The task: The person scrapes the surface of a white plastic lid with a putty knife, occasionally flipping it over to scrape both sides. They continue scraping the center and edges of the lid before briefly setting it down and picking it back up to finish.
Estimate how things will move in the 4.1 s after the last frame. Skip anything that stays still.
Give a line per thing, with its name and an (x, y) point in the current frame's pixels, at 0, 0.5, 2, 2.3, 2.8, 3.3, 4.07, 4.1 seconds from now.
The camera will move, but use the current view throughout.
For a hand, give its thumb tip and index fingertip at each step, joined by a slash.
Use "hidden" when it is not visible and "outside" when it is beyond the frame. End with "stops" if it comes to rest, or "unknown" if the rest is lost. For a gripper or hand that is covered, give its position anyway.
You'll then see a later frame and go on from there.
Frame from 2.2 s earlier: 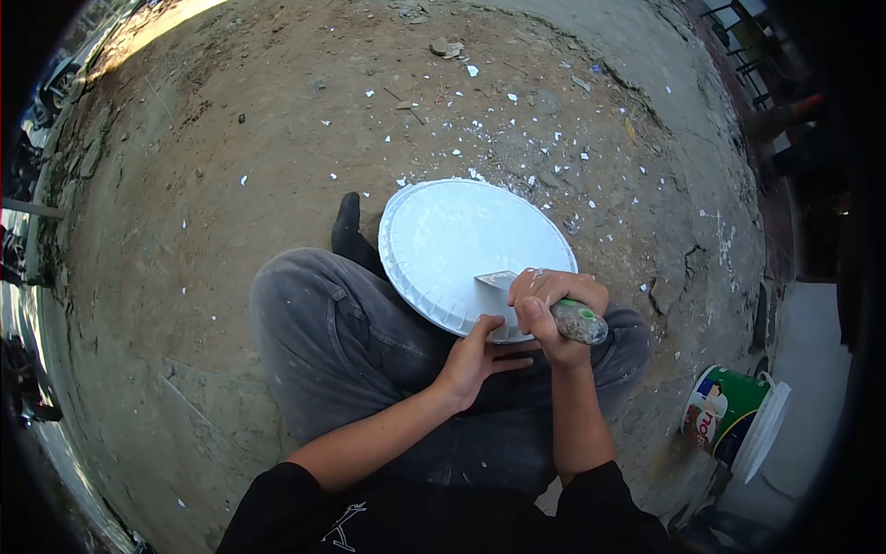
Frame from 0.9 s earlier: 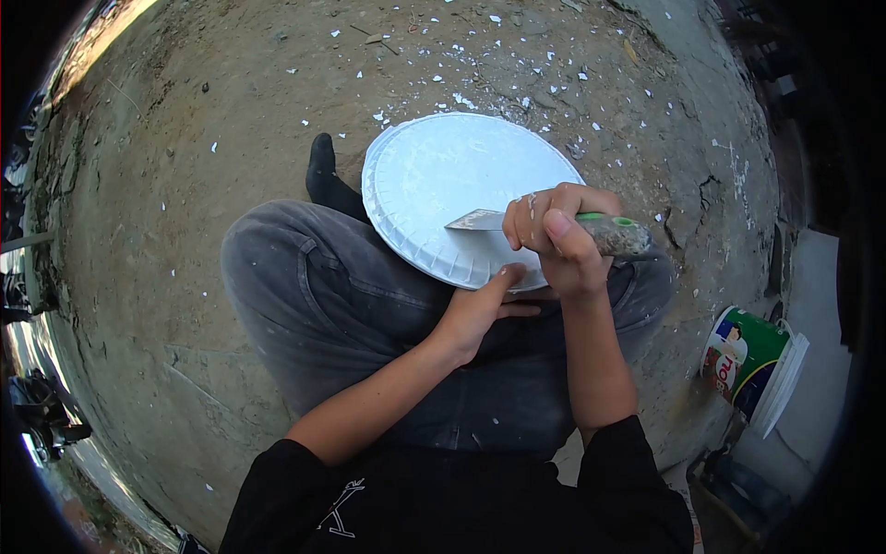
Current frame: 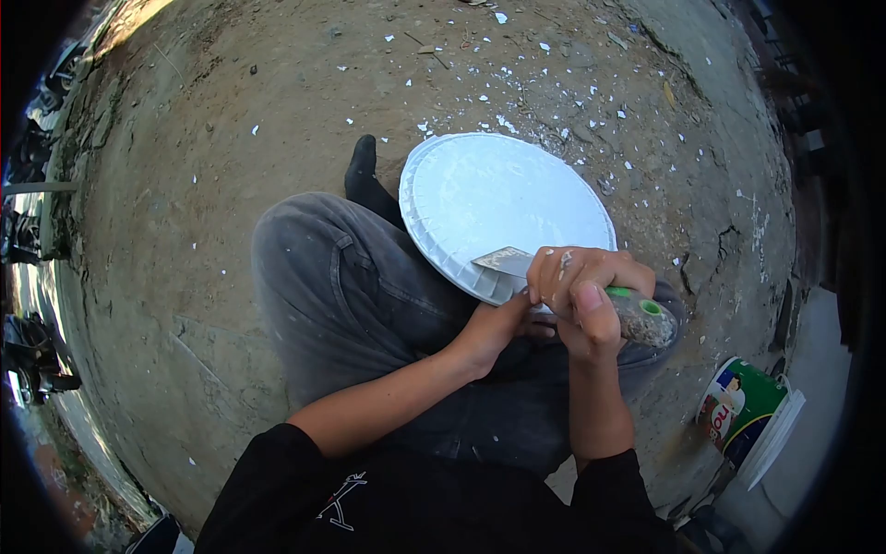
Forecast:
white round plastic lid: (504, 219) (494, 219) (496, 220) (498, 220) (467, 193) (464, 207) (437, 168) (436, 164)
putty knife with gray-green handle: (576, 291) (528, 283) (527, 290) (534, 276) (599, 261) (632, 245) (663, 254) (664, 254)
left hand: (535, 282)/(545, 280) (539, 285)/(548, 282) (547, 306)/(551, 287) (544, 288)/(548, 276) (565, 309)/(564, 297) (463, 252)/(489, 226) (494, 253)/(439, 206) (496, 255)/(441, 207)
right hand: (584, 286)/(580, 312) (530, 290)/(537, 309) (504, 298)/(519, 315) (503, 278)/(517, 290) (651, 284)/(637, 302) (682, 252)/(666, 278) (713, 268)/(696, 286) (714, 269)/(696, 288)

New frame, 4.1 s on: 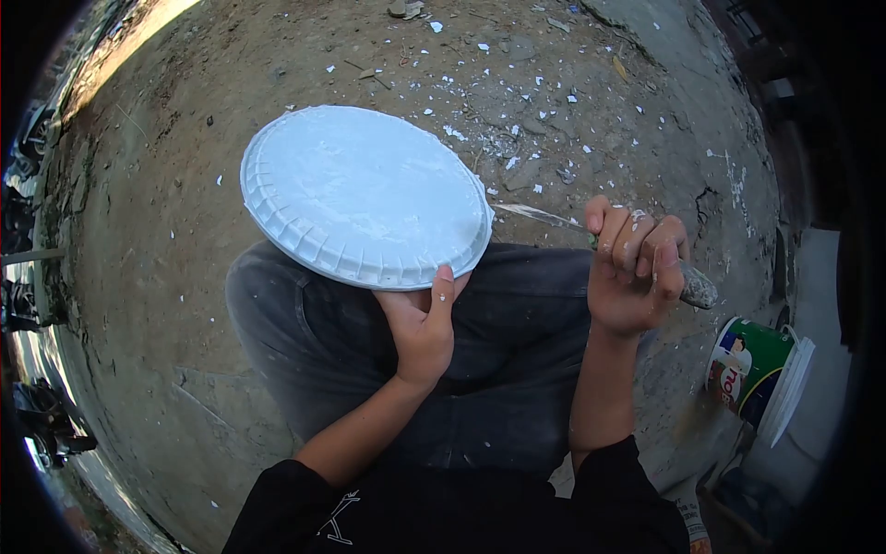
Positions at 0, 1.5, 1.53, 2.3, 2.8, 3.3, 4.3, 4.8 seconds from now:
white round plastic lid: (365, 197) (416, 223) (418, 223) stops
putty knife with gray-green handle: (609, 241) (518, 267) (527, 272) (556, 254) (560, 255) (558, 253) (556, 254) (551, 256)
left hand: (445, 271)/(387, 233) (491, 291)/(493, 267) (492, 290)/(493, 265) (374, 471)/(380, 456) outside outside/(360, 542) outside outside
right hand: (667, 247)/(652, 270) (495, 256)/(507, 278) (501, 261)/(513, 284) (546, 217)/(546, 254) (550, 216)/(549, 251) (548, 217)/(551, 254) (548, 214)/(554, 250) (554, 208)/(564, 249)

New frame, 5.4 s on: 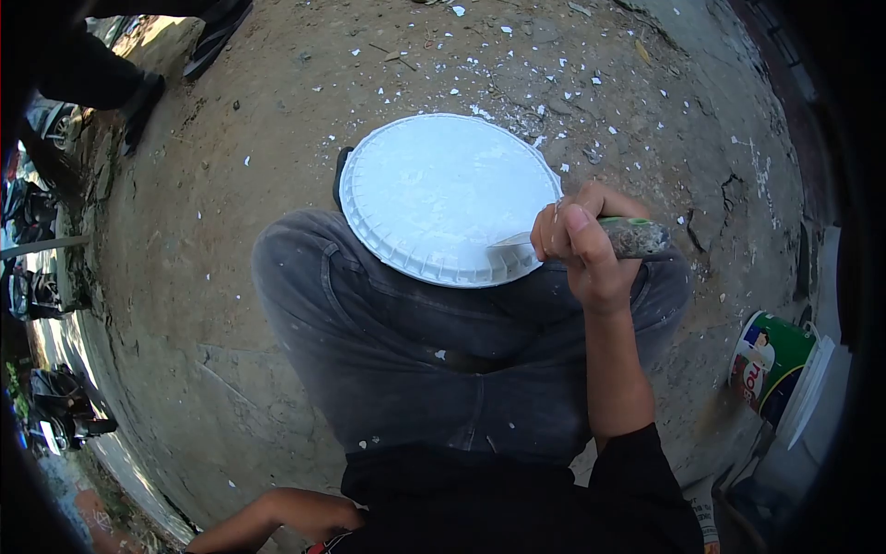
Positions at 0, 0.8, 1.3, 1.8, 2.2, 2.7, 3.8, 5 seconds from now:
putty knife with gray-green handle: (579, 240) (569, 263) (539, 285) (525, 278) (529, 277) (539, 295) (518, 317) (529, 317)
left hand: (339, 541)/(352, 537) (365, 540)/(385, 525) (360, 553)/(388, 531) (371, 492)/(396, 454) (416, 351)/(448, 303) (442, 269)/(433, 234) (472, 291)/(463, 252) (471, 288)/(459, 248)
right hand: (576, 205)/(580, 240) (537, 243)/(553, 271) (503, 269)/(516, 287) (491, 283)/(506, 296) (495, 274)/(508, 291) (514, 291)/(534, 316) (493, 331)/(511, 347) (511, 326)/(521, 341)

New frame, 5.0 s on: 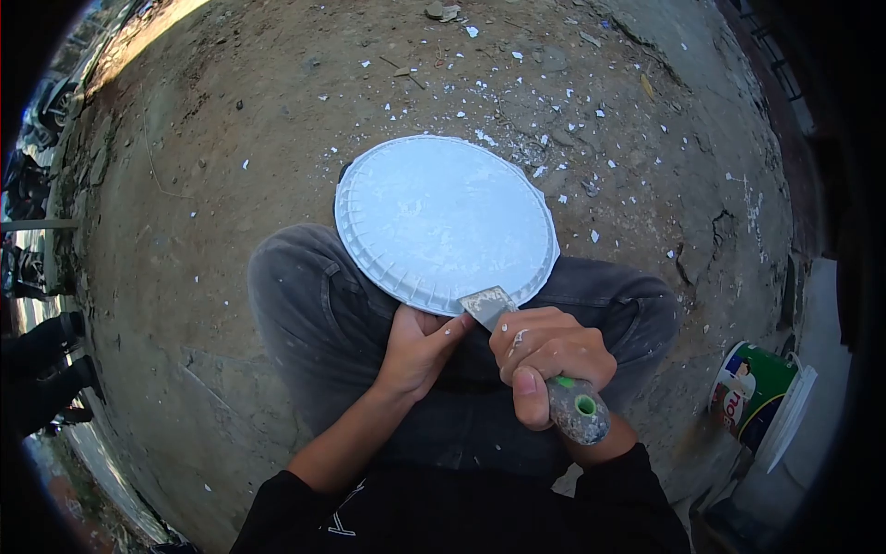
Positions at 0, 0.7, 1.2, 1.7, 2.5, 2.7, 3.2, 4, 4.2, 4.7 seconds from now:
white round plastic lid: (446, 224) (447, 222) (449, 222) (447, 221) (446, 224) (444, 224) (435, 225) (435, 229) (431, 229) (417, 230)
putty knife with gray-green handle: (534, 357) (536, 341) (539, 349) (519, 335) (510, 314) (513, 295) (495, 290) (482, 297) (468, 276) (433, 232)
right hand: (518, 365)/(525, 379) (515, 347)/(527, 360) (516, 351)/(528, 367) (494, 333)/(507, 350) (481, 316)/(494, 330) (486, 298)/(496, 315) (467, 287)/(482, 304) (455, 280)/(470, 305) (442, 268)/(457, 291) (403, 211)/(422, 234)

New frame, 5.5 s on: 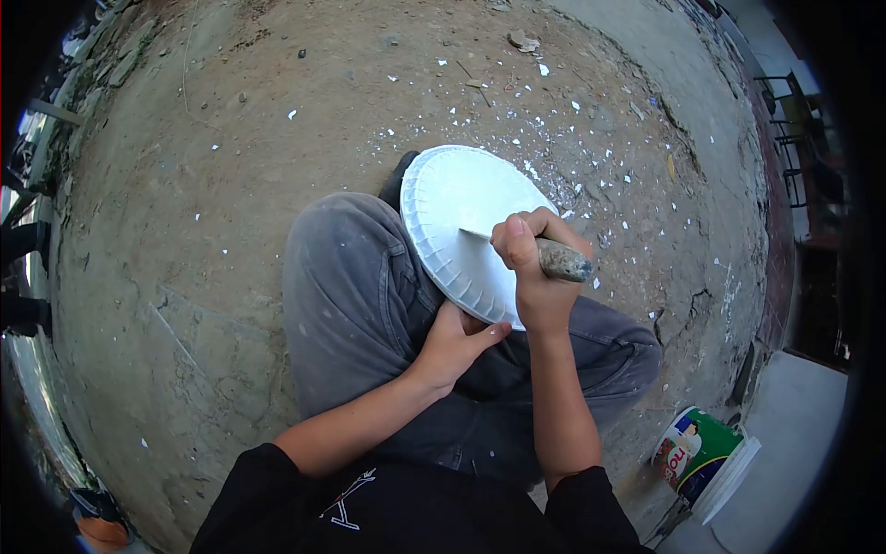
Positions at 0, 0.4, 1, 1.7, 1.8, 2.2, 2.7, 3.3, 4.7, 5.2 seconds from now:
putty knife with gray-green handle: (523, 249) (522, 241) (524, 252) (546, 238) (517, 236) (538, 240) (541, 238) (603, 218) (558, 196) (542, 194)
left hand: (509, 323)/(499, 285) (510, 328)/(500, 290) (505, 324)/(496, 286) (506, 323)/(499, 288) (507, 326)/(499, 292) (509, 323)/(501, 289) (508, 324)/(502, 289) (506, 323)/(499, 286) (492, 315)/(472, 266) (490, 317)/(472, 269)
right hand: (503, 219)/(505, 243) (513, 217)/(511, 240) (514, 219)/(512, 243) (543, 204)/(535, 228) (502, 208)/(509, 233) (528, 217)/(526, 236) (525, 213)/(527, 234) (608, 189)/(602, 214) (546, 193)/(551, 206) (532, 190)/(536, 203)

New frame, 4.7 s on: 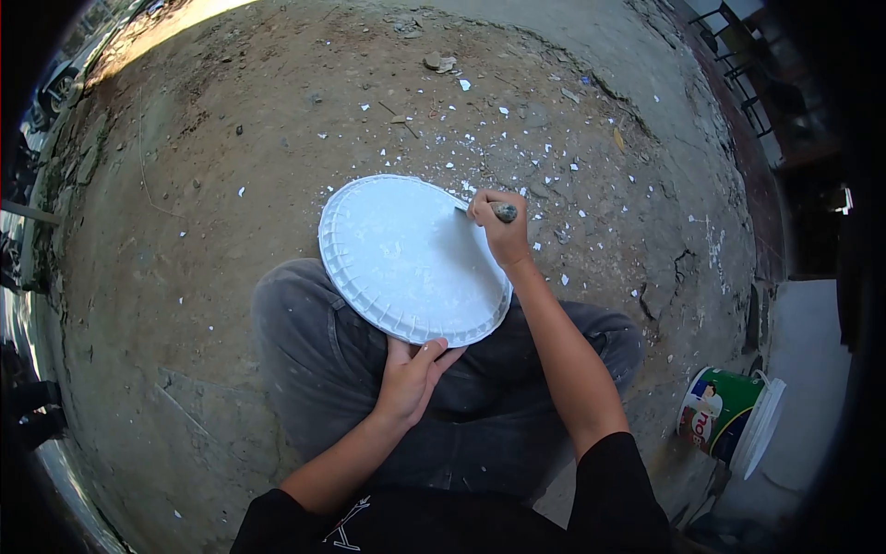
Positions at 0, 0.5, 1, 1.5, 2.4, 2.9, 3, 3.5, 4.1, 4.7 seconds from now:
putty knife with gray-green handle: (486, 212) (468, 214) (455, 207) (483, 209) (462, 226) (464, 227) (460, 235) (473, 259) (459, 208) (423, 238)
right hand: (473, 212)/(482, 222) (458, 214)/(465, 225) (442, 209)/(450, 218) (471, 201)/(474, 218) (448, 221)/(456, 234) (452, 226)/(459, 241) (449, 234)/(457, 249) (475, 266)/(480, 270) (449, 204)/(453, 217) (420, 243)/(425, 254)

